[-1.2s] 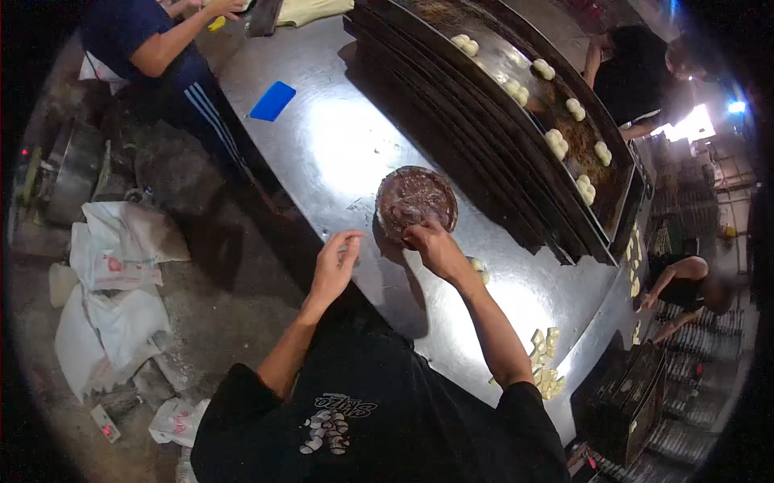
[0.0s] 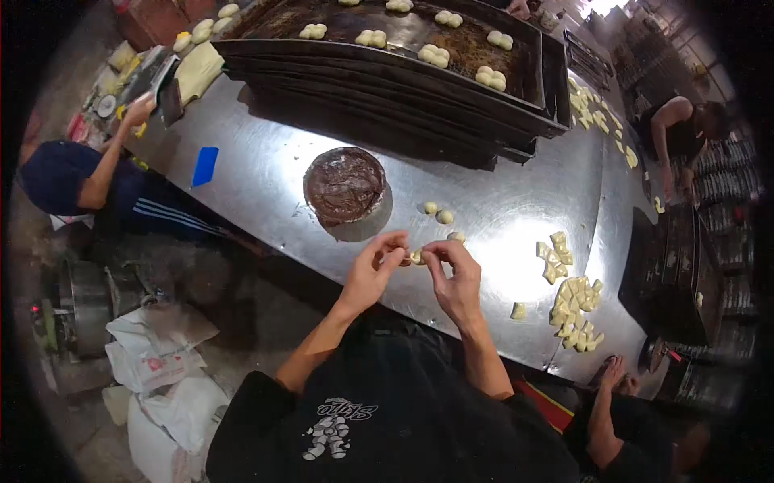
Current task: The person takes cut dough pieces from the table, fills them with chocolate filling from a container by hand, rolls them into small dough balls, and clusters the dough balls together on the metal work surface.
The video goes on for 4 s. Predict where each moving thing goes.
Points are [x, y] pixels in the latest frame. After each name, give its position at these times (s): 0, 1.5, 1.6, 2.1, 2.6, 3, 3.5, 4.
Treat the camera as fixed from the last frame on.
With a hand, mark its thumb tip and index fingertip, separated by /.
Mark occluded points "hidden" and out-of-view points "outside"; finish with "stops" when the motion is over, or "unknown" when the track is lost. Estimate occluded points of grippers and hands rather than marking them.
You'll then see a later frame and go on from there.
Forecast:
small pale dough ball: [415, 257] hidden hidden [483, 274] [472, 260] [462, 248] stops
small pale dough ball: [456, 237] [456, 237] [456, 236] [457, 233] [436, 232] [378, 244] [385, 240] [392, 236]
left hand: [406, 256]/[414, 240] [430, 362]/[484, 365] [486, 249]/[494, 243] [459, 240]/[465, 226] [428, 235]/[428, 228] [368, 249]/[368, 244] [313, 236]/[319, 231] [371, 227]/[377, 216]
right hand: [421, 259]/[424, 250] [450, 280]/[453, 271] [455, 270]/[459, 264] [481, 265]/[494, 257] [434, 238]/[430, 225] [379, 237]/[371, 232] [365, 210]/[354, 206] [406, 236]/[399, 225]

